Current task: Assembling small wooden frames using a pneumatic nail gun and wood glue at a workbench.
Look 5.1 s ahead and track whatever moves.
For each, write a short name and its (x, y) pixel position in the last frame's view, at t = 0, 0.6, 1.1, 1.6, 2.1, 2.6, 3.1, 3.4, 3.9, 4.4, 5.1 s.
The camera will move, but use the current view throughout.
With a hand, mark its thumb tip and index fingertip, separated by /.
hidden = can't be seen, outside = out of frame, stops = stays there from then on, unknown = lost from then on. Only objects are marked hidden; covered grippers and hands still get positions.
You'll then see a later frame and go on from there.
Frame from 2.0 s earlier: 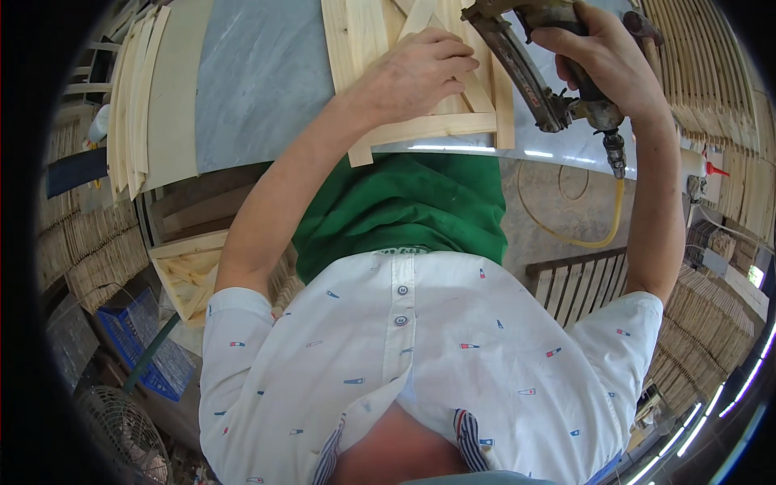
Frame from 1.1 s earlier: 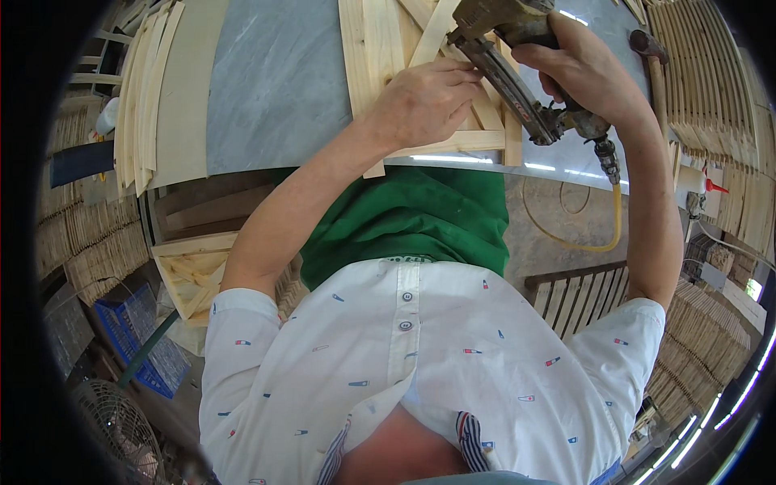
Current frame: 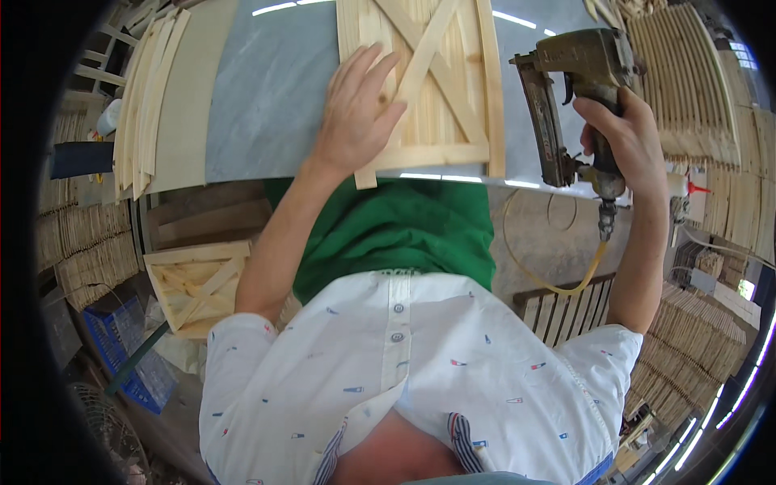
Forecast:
pneumatic nail gun: (582, 91) (518, 1) (500, 43) (461, 124) (561, 139) (562, 180) (573, 213) (585, 223) (589, 244) stops
left hand: (394, 102)/(398, 62) (389, 117)/(378, 65) (393, 111)/(381, 61) (384, 104)/(383, 58) (403, 146)/(395, 108) (518, 214)/(508, 144) (519, 224)/(532, 180) (499, 252)/(516, 214) (599, 147)/(599, 135) (606, 136)/(595, 130) (578, 116)/(572, 110)
right hand: (576, 102)/(579, 103) outside (490, 32)/(498, 38) (466, 143)/(476, 135) (576, 149)/(570, 145) (578, 189)/(567, 180) (583, 217)/(575, 211) (596, 230)/(588, 224) (600, 254)/(592, 251) (594, 255)/(587, 253) (595, 252)/(589, 247)

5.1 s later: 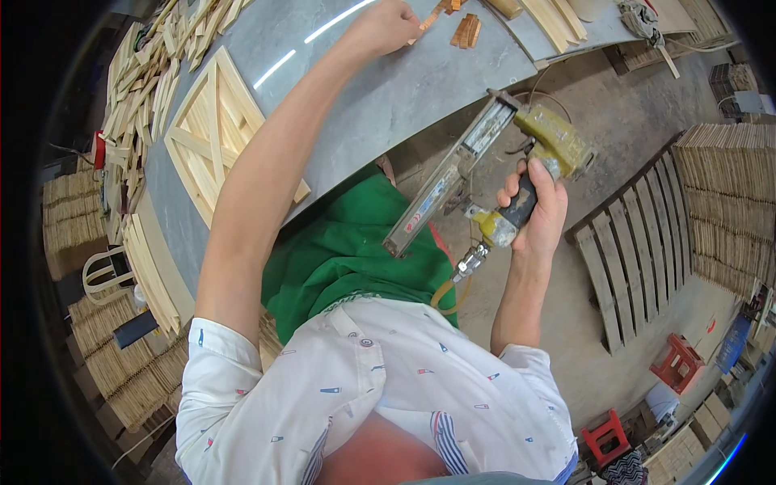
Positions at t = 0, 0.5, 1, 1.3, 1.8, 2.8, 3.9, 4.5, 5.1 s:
pneumatic nail gun: (515, 158) (491, 145) (488, 150) (493, 149) (491, 150) (488, 151) (451, 133) (451, 125) (445, 134)
long copper nail strip: (428, 21) (450, 103) (457, 108) (461, 111) (463, 112) (435, 123) (315, 151) stops
left hand: (411, 33)/(404, 34) (439, 115)/(435, 105) (448, 128)/(440, 110) (446, 133)/(435, 114) (450, 129)/(441, 120) (400, 246)/(375, 249) (398, 225)/(389, 212) (396, 196)/(381, 184) (407, 181)/(373, 133)
right hand: (535, 163)/(528, 160) (508, 142)/(503, 144) (505, 147)/(502, 148) (515, 151)/(510, 145) unknown

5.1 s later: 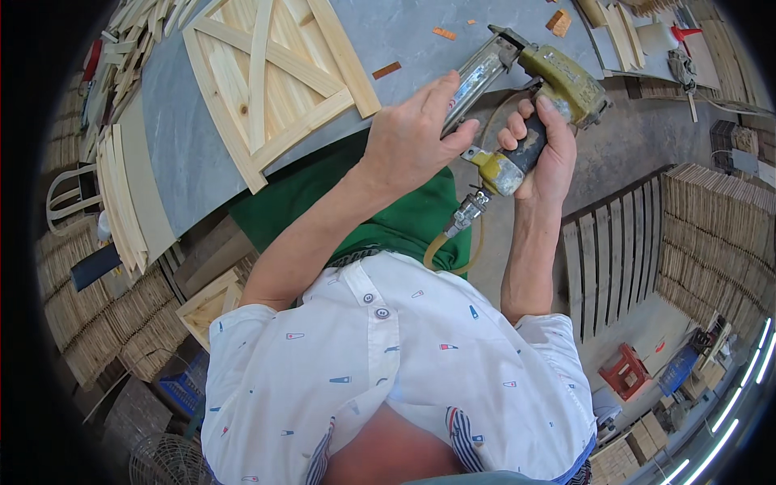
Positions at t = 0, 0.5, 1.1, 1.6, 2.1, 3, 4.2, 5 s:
pneumatic nail gun: (524, 97) (540, 100) (544, 106) (544, 103) (545, 105) (541, 105) (529, 97) (526, 100)
left hand: (471, 128)/(454, 73) (431, 184)/(429, 137) (447, 12)/(446, 5) (461, 23)/(459, 16) (460, 20)/(457, 18) (455, 0)/outside (488, 39)/(486, 31) (488, 49)/(497, 28)
right hand: (545, 99)/(534, 96) (564, 105)/(555, 103) (568, 114)/(558, 109) (566, 111)/(557, 110) (565, 111)/(556, 110) (562, 107)/(553, 108) (543, 96)/(534, 98) (542, 101)/(534, 99)

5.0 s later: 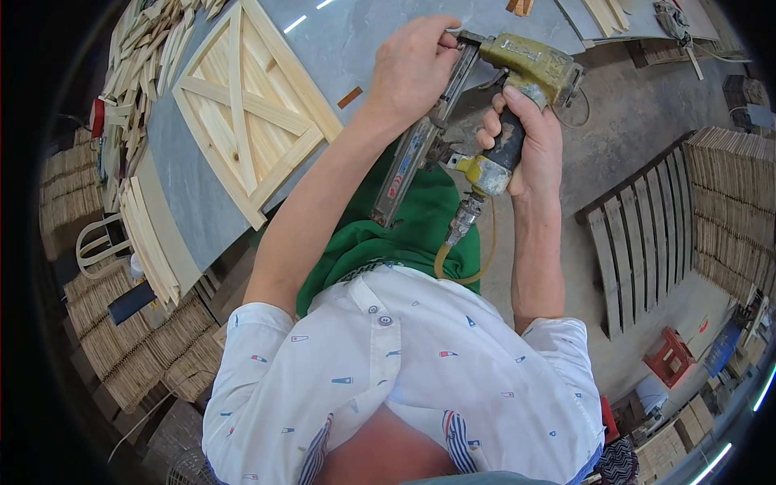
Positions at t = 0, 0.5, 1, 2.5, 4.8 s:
pneumatic nail gun: (497, 93) (500, 92) (503, 91) (550, 99) hidden
left hand: (452, 48)/(455, 24) (452, 49)/(445, 26) (455, 43)/(448, 24) outside (407, 33)/(406, 24)

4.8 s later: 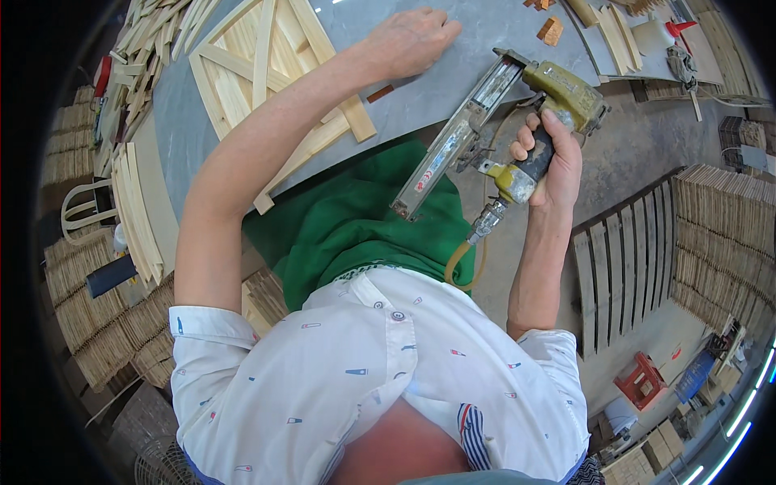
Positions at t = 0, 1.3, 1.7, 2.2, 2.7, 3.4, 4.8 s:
short copper nail strip: hidden (453, 51) (484, 63) (490, 66) (495, 68) (492, 72) hidden
left hand: (436, 41)/(437, 33) (440, 50)/(435, 46) (479, 70)/(472, 60) (483, 73)/(476, 56) (485, 77)/(469, 63) (377, 76)/(379, 64) (390, 87)/(391, 81)

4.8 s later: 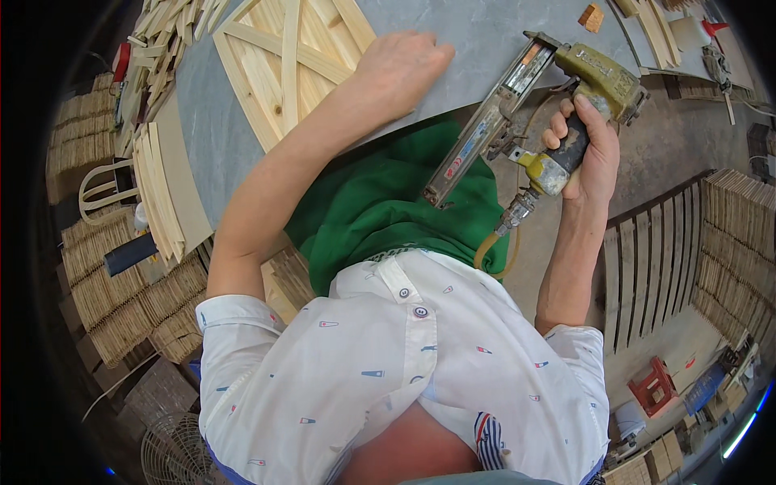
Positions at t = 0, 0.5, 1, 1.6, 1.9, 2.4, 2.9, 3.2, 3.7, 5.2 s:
pneumatic nail gun: hidden (581, 111) (561, 99) (560, 97) (556, 99) (556, 100) (558, 100) (558, 103) (590, 124) (572, 114)
short copper nail strip: hidden (557, 67) (532, 56) (532, 55) (528, 59) (529, 55) (531, 56) (533, 57) (571, 80) (539, 68)
long copper nail strip: hidden hidden (512, 58) (513, 57) (511, 71) (515, 63) (518, 63) (517, 67) (548, 22) (566, 9)
left hand: (428, 65)/(429, 59) (453, 112)/(458, 105) (500, 61)/(499, 50) (509, 64)/(504, 49) (501, 74)/(499, 59) (504, 65)/(498, 52) (511, 65)/(505, 50) (508, 61)/(504, 56) (537, 21)/(532, 12) (476, 193)/(474, 184)

